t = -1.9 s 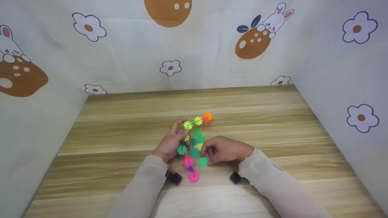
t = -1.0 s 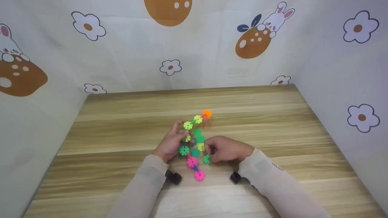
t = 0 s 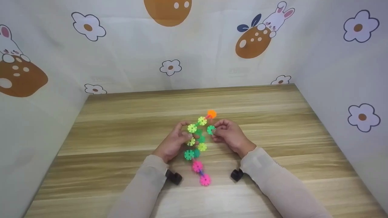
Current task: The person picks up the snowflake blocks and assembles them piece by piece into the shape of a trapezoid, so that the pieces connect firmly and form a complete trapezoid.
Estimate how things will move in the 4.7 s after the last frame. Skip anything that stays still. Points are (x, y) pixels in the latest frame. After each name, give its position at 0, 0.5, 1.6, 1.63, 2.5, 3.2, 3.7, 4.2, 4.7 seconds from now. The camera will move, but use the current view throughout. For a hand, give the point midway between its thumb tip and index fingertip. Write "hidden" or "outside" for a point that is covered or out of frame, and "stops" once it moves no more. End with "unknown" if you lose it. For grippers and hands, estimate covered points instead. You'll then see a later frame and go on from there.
multicolored snowflake block chain: (191, 142) (192, 143) (192, 144) (192, 144) (192, 145) (192, 145) (188, 142) (183, 143) (183, 143)
green snowflake block: (211, 130) (211, 129) (212, 129) (212, 129) (214, 131) (213, 131) (206, 127) (202, 128) (202, 127)
right hand: (211, 131) (212, 127) (213, 124) (213, 124) (213, 125) (214, 125) (210, 136) (200, 152) (201, 154)

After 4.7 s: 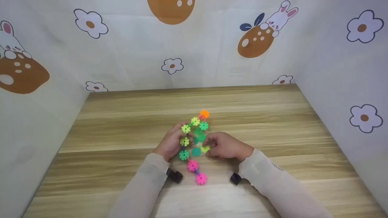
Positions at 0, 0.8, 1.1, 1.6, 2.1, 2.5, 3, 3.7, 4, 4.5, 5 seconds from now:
multicolored snowflake block chain: (184, 142) (188, 143) (189, 144) stops
yellow snowflake block: (206, 149) (208, 144) (208, 135) stops
left hand: (187, 132) (189, 133) (190, 133) (192, 135) (193, 135) (193, 134) (193, 134) (193, 134) (194, 135) (194, 136) (191, 135)
right hand: (202, 153) (208, 145) (209, 137) (211, 138) (211, 138) (209, 133) (208, 128) (207, 129) stops

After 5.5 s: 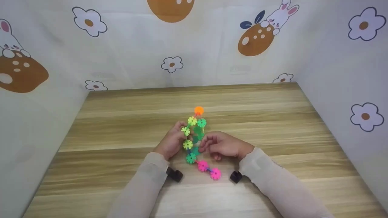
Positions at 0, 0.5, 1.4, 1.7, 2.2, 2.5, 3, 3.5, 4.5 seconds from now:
teal snowflake block: (196, 151) (204, 152) (205, 138) (205, 137) (206, 138) (206, 139) (206, 139) (205, 138) (203, 136)
green snowflake block: (201, 136) (201, 136) hidden hidden hidden hidden hidden hidden (209, 145)
left hand: (184, 134) (187, 134) (189, 130) (191, 130) (192, 131) (192, 131) (193, 131) (192, 130) (187, 129)
right hand: (202, 150) (202, 154) (206, 137) (205, 135) (204, 129) (205, 130) (204, 131) (206, 130) (207, 147)

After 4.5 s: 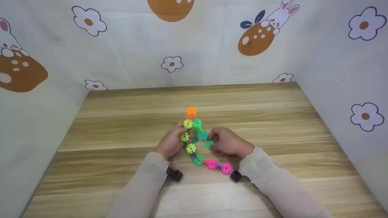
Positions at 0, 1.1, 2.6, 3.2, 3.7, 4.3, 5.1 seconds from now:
right hand: (207, 147) (208, 146) (210, 146) (209, 142) (206, 139) stops

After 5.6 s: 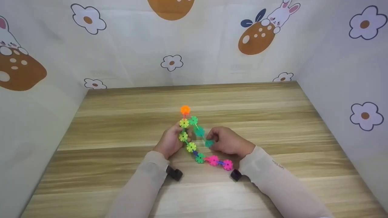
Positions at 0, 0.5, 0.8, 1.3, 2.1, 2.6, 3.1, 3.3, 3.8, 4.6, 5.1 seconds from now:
right hand: (206, 147) (206, 145) (206, 142) (206, 139) (204, 138) (204, 138) (204, 138) (204, 139) (204, 140) (204, 138) (203, 133)

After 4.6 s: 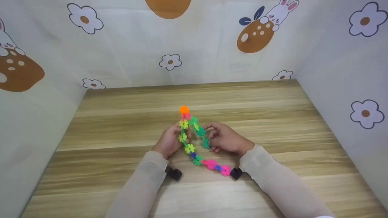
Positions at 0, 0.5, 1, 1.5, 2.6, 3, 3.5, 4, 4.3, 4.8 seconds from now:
right hand: (204, 138) (203, 133) (202, 134) (202, 135) (203, 136) (205, 138) (202, 151) (206, 151) (203, 143) (204, 144)

